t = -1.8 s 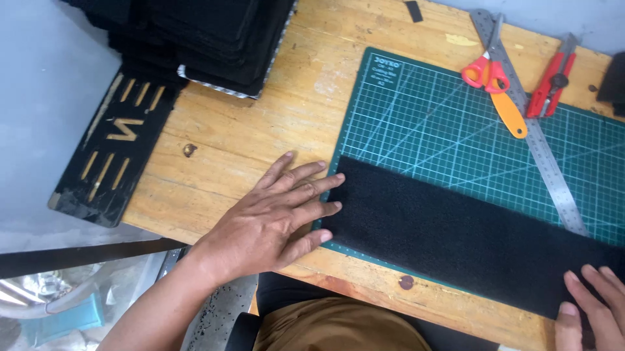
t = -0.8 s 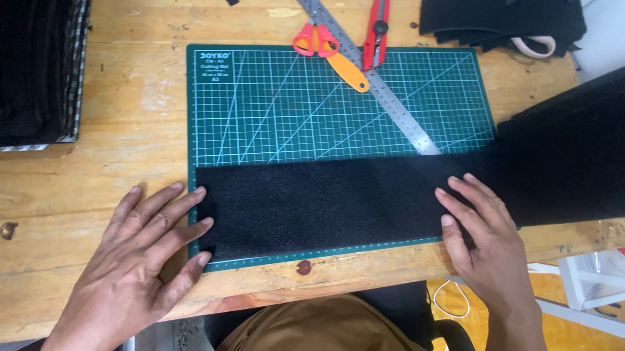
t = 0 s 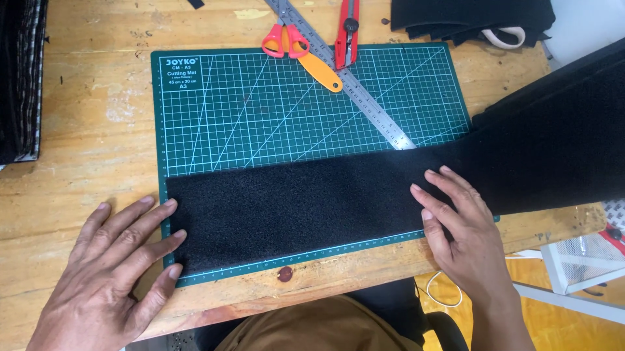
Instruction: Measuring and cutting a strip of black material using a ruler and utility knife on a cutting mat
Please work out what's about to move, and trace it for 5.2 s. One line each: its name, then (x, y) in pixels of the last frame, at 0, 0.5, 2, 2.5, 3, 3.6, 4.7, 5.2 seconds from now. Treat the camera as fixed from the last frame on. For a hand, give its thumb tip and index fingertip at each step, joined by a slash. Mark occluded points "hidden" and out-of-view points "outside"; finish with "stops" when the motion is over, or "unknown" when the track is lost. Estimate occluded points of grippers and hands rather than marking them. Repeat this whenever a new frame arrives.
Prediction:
left hand: (177, 275)/(184, 238) (174, 277)/(182, 238) (169, 274)/(178, 241) (145, 274)/(173, 241) (155, 271)/(174, 241) (168, 274)/(173, 242) stops
right hand: (428, 212)/(412, 189) (441, 213)/(414, 188) (427, 216)/(420, 190) stops

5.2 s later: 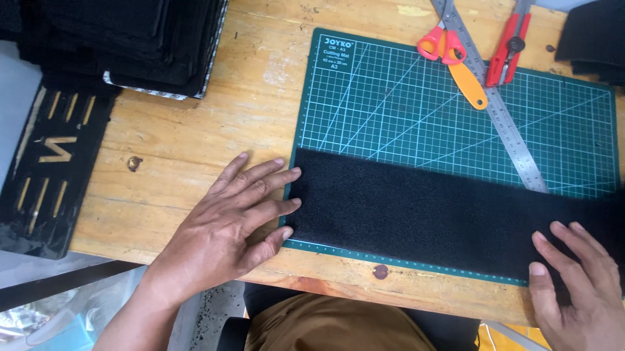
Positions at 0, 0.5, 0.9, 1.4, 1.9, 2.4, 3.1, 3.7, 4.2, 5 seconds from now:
long black fabric strip: (475, 226) (471, 226) (471, 227) (474, 223) (467, 220) (464, 219) (465, 219) (476, 223) stops

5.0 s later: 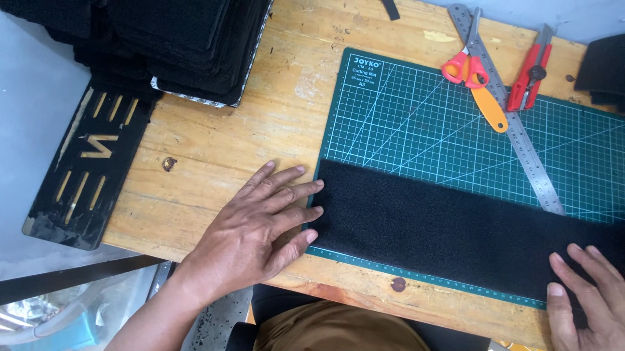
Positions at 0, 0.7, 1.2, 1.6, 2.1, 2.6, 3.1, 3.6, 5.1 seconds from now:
long black fabric strip: (491, 244) (500, 243) (493, 240) (490, 239) (493, 240) (490, 240) (493, 241) (492, 240) (518, 245)
left hand: (314, 233)/(323, 213) (337, 238)/(324, 213) (327, 242)/(319, 210) (318, 241)/(314, 210) (318, 241)/(313, 210) (317, 240)/(312, 210) (316, 240)/(313, 211) (318, 240)/(314, 211) (496, 266)/(509, 238)
right hand: (554, 284)/(556, 257) (554, 286)/(555, 259) (562, 290)/(551, 255) (567, 298)/(537, 260) (558, 292)/(538, 255) (558, 297)/(519, 259) (527, 288)/(522, 259) (502, 280)/(520, 259) (506, 282)/(523, 259)

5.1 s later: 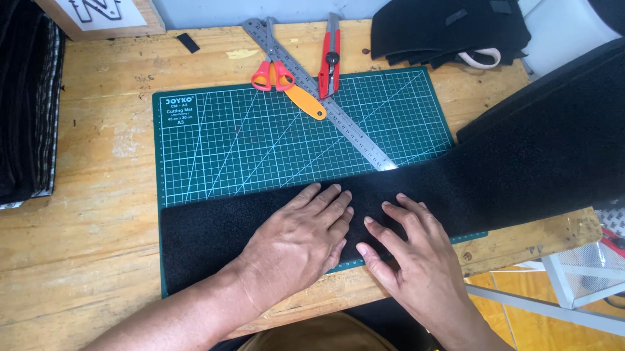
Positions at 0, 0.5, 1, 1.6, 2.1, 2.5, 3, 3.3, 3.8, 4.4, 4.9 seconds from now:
steel ruler: (329, 105) (329, 105) (329, 105) (329, 105) (302, 86) (283, 68) outside (343, 112) (371, 218) (363, 215) (351, 207)
left hand: (346, 241)/(352, 210) (343, 243)/(350, 216) (342, 243)/(350, 215) (343, 243)/(349, 218) (344, 242)/(348, 219) (343, 243)/(348, 218) (341, 244)/(349, 217) (342, 242)/(350, 215) (344, 242)/(351, 215) (344, 243)/(348, 213) (343, 244)/(349, 198)
right hand: (360, 250)/(366, 224) (366, 211)/(377, 198) (343, 138)/(363, 131) (344, 139)/(360, 129) (346, 128)/(340, 122) (338, 113)/(333, 104) (341, 51)/(354, 34) (391, 233)/(398, 164) (398, 300)/(403, 251) (368, 280)/(377, 236) (353, 271)/(362, 230)

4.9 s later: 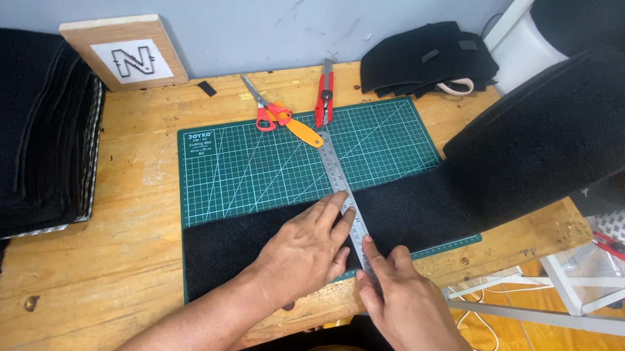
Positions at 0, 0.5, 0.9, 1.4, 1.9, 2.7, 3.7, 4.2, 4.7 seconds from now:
left hand: (349, 252)/(352, 209) (349, 250)/(349, 213) (349, 250)/(348, 214) (349, 248)/(349, 213) (352, 248)/(352, 212) (369, 273)/(350, 212) stops
right hand: (360, 279)/(366, 240) (352, 277)/(359, 239) (351, 281)/(362, 243) (395, 247)/(377, 228) (386, 251)/(376, 228) stops

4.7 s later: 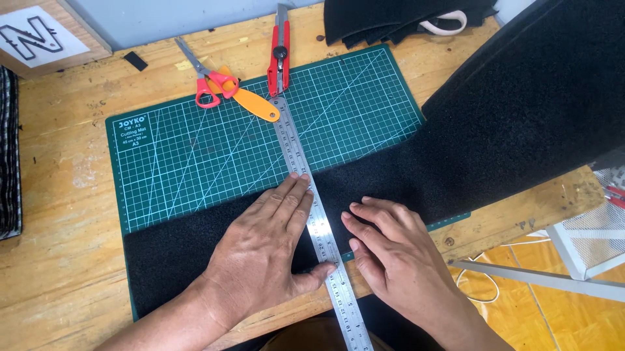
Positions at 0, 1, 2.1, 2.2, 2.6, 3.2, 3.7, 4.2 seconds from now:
red utility knife: (279, 53) (279, 53) (279, 53) (279, 53) (279, 53) (283, 25) (329, 168) (334, 207)
right hand: (352, 244)/(342, 217) (352, 244)/(342, 217) (340, 225)/(340, 208) (333, 202)/(337, 190) (273, 84)/(296, 66) (275, 51)/(290, 42) (331, 197)/(329, 143) (337, 243)/(335, 193)

